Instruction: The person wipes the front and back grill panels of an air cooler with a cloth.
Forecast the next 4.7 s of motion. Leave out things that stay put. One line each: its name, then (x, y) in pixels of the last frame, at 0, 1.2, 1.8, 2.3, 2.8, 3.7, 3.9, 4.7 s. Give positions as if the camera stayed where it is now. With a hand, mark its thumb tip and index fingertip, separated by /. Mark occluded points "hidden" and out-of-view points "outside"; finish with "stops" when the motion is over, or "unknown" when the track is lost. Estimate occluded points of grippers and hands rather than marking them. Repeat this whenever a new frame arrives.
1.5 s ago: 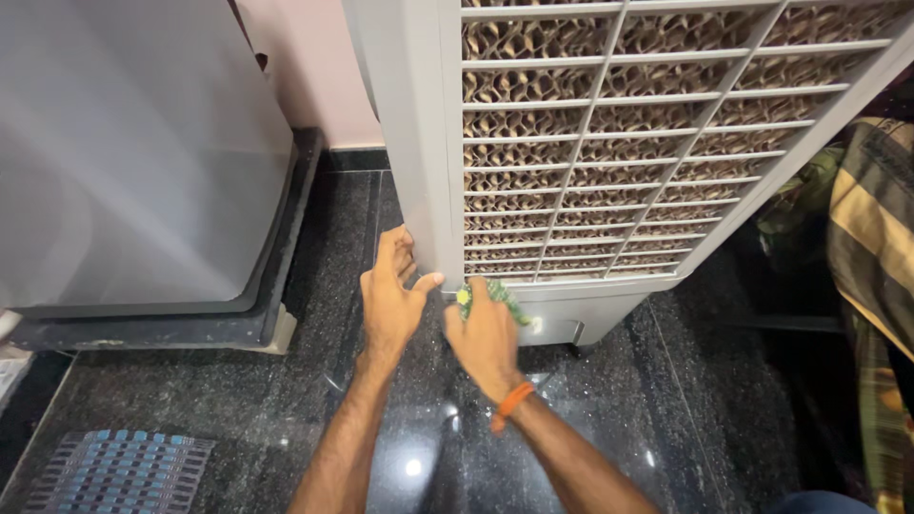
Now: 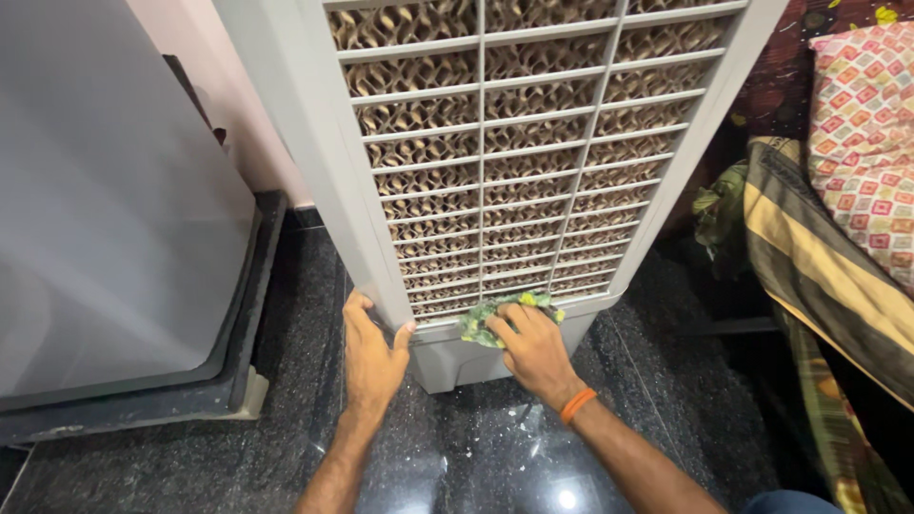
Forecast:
green floral cloth: (507, 314) (555, 372) outside outside outside outside outside outside
left hand: (411, 327)/(365, 294) (430, 348)/(385, 316) outside unknown
right hand: (508, 338)/(492, 319) (568, 380)/(561, 347) outside outside outside outside outside outside

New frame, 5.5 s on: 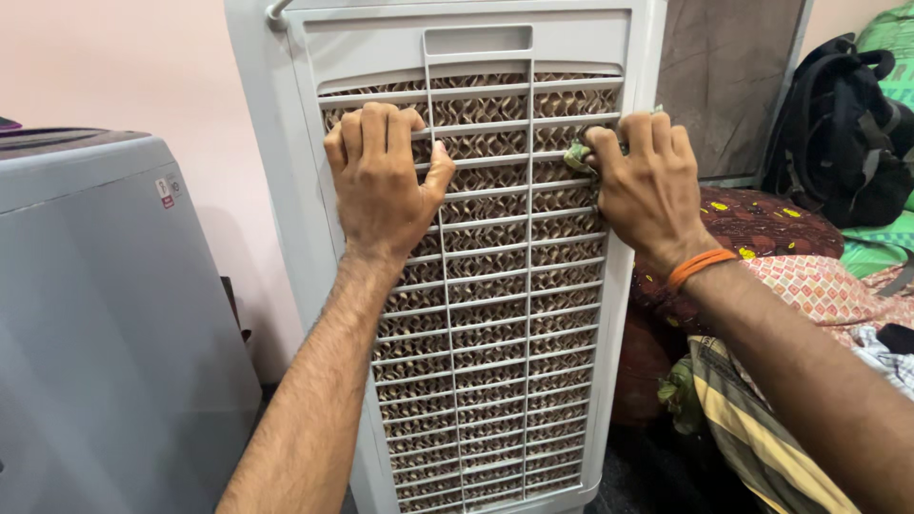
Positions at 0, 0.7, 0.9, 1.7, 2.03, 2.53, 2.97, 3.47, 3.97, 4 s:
green floral cloth: (580, 154) (529, 189) (546, 186) (529, 214) (563, 211) (564, 233) (538, 249) (580, 246) (396, 106) (399, 105)
left hand: (437, 148)/(417, 131) (432, 146)/(413, 129) (432, 144)/(413, 127) (446, 224)/(441, 210) (431, 231)/(442, 215) (431, 234)/(437, 214) (437, 235)/(438, 219) (437, 231)/(438, 216) (440, 241)/(413, 185) (441, 241)/(412, 185)
right hand: (601, 159)/(596, 141) (536, 184)/(542, 172) (558, 183)/(560, 171) (537, 212)/(538, 195) (562, 212)/(570, 195) (567, 234)/(572, 222) (540, 244)/(544, 232) (587, 228)/(586, 221) (407, 92)/(411, 77) (411, 96)/(413, 83)

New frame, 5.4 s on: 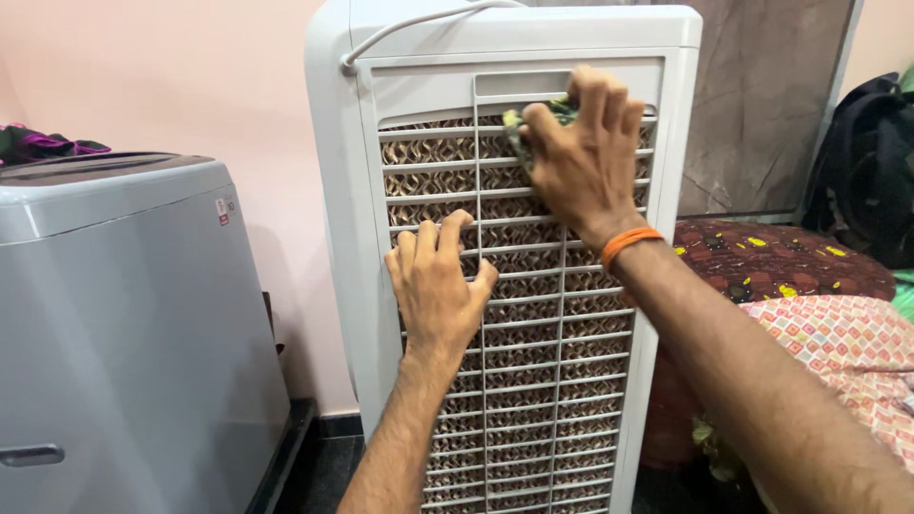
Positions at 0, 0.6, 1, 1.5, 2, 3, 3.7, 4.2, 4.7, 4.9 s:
green floral cloth: (526, 128) (500, 148) (544, 139) (517, 160) (474, 192) (526, 199) (474, 189) (501, 185) (536, 196) (541, 197)
right hand: (520, 128)/(543, 129) (486, 156)/(503, 154) (529, 158)/(548, 151) (530, 167)/(532, 158) (466, 206)/(475, 190) (544, 196)/(536, 187) (460, 196)/(461, 186) (488, 196)/(492, 186) (538, 190)/(559, 189) (546, 195)/(546, 173)

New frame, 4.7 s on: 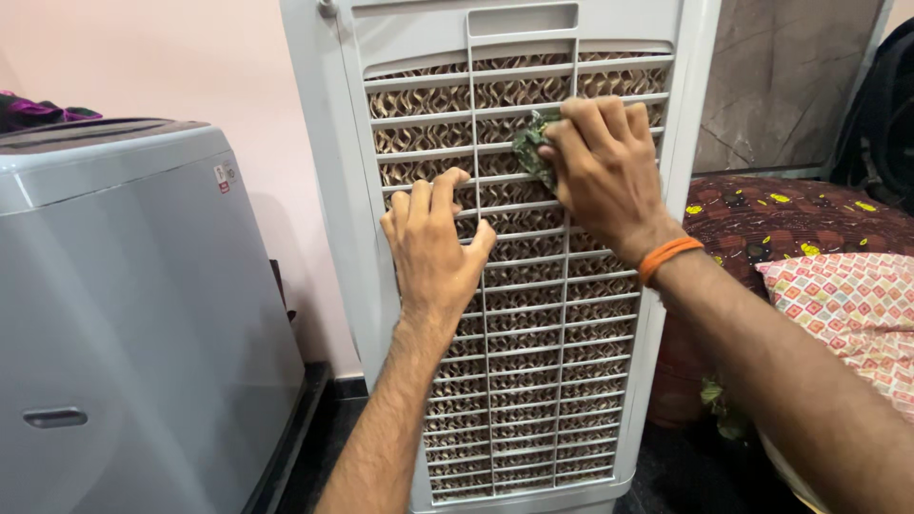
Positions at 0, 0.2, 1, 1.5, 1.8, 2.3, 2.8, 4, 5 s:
green floral cloth: (536, 147) (539, 147) (527, 152) (490, 187) (491, 173) (549, 185) (484, 208) (494, 239) (546, 284)
left hand: (480, 227)/(464, 178) (480, 223)/(460, 174) (482, 223)/(461, 177) (481, 226)/(463, 175) (478, 222)/(460, 173) (485, 225)/(462, 174) (472, 236)/(462, 173) (459, 236)/(465, 172) (477, 260)/(477, 217)
right hand: (537, 139)/(560, 138) (545, 144)/(545, 119) (540, 152)/(544, 133) (501, 191)/(488, 161) (491, 194)/(488, 165) (557, 197)/(559, 167) (493, 221)/(490, 191) (501, 246)/(496, 217) (567, 269)/(559, 245)

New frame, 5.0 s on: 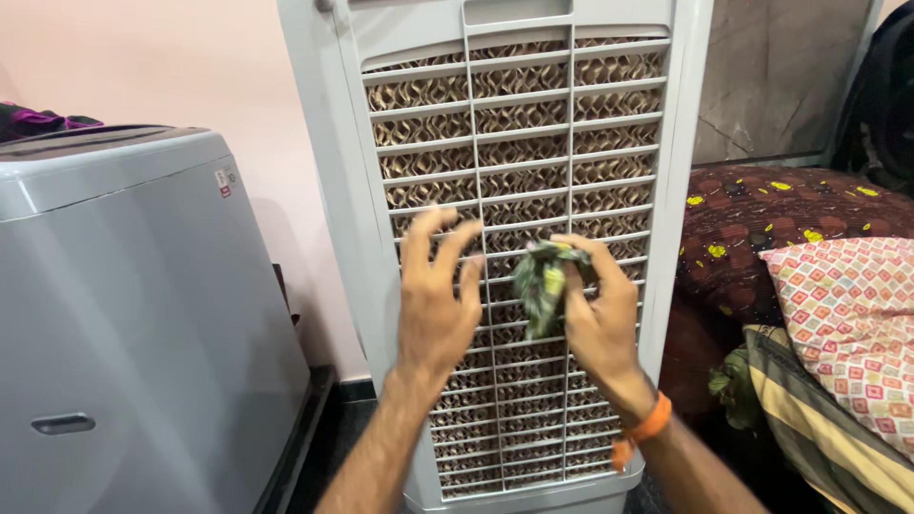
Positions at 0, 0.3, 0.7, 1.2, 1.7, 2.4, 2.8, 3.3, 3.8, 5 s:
green floral cloth: (544, 281) (541, 346) (431, 246) (399, 68) (454, 91) (359, 78) (360, 85) (355, 83) (346, 108) (375, 113)
left hand: (475, 259)/(472, 217) (548, 334)/(523, 302) (404, 203)/(391, 204) (423, 97)/(428, 56) (444, 66)/(446, 64) (425, 96)/(434, 85) (431, 119)/(447, 103) (418, 117)/(425, 103) (416, 123)/(416, 116) (435, 146)/(445, 132)
right hand: (564, 266)/(556, 242) (542, 321)/(530, 308) (543, 312)/(544, 296) (516, 136)/(517, 111) (489, 87)/(499, 61) (495, 87)/(497, 68) (498, 104)/(496, 97) (504, 111)/(500, 103) (515, 106)/(506, 103) (519, 126)/(512, 126)

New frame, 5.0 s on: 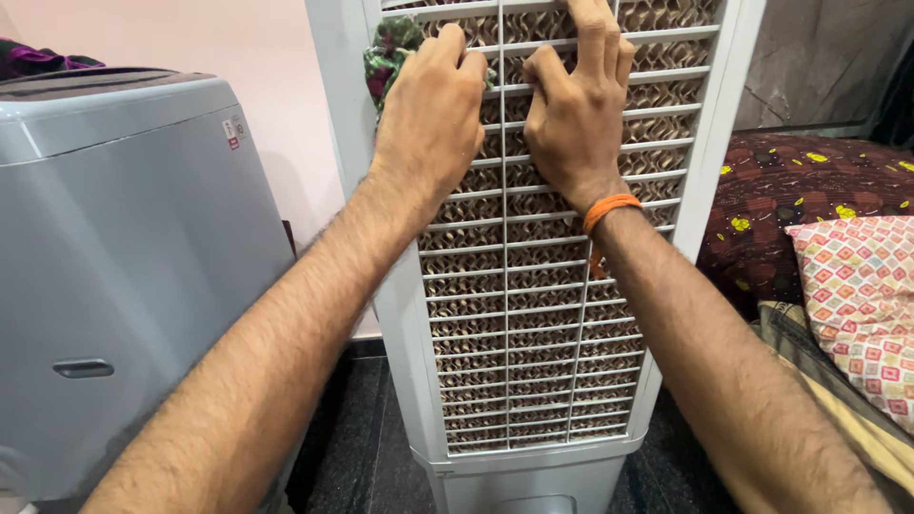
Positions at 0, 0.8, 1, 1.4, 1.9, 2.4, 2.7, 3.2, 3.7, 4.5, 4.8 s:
green floral cloth: (393, 57) (376, 83) (367, 132) (342, 149) (365, 180) (377, 202) (323, 209) (382, 238) (414, 268) (429, 299) (425, 303)
left hand: (457, 97)/(468, 82) (390, 99)/(392, 90) (473, 117)/(487, 106) (452, 131)/(459, 121) (377, 126)/(381, 118) (477, 152)/(482, 148) (419, 163)/(426, 157) (487, 190)/(487, 181) (471, 191)/(471, 185) (492, 213)/(493, 205) (455, 224)/(460, 212)
right hand: (549, 78)/(541, 79) (560, 87)/(544, 78) (553, 92)/(544, 95) (550, 114)/(539, 116) (556, 118)/(543, 117) (555, 125)/(544, 116) (555, 125)/(542, 118) (552, 156)/(537, 153) (538, 186)/(529, 170) (536, 199)/(528, 189) (535, 202)/(531, 196)

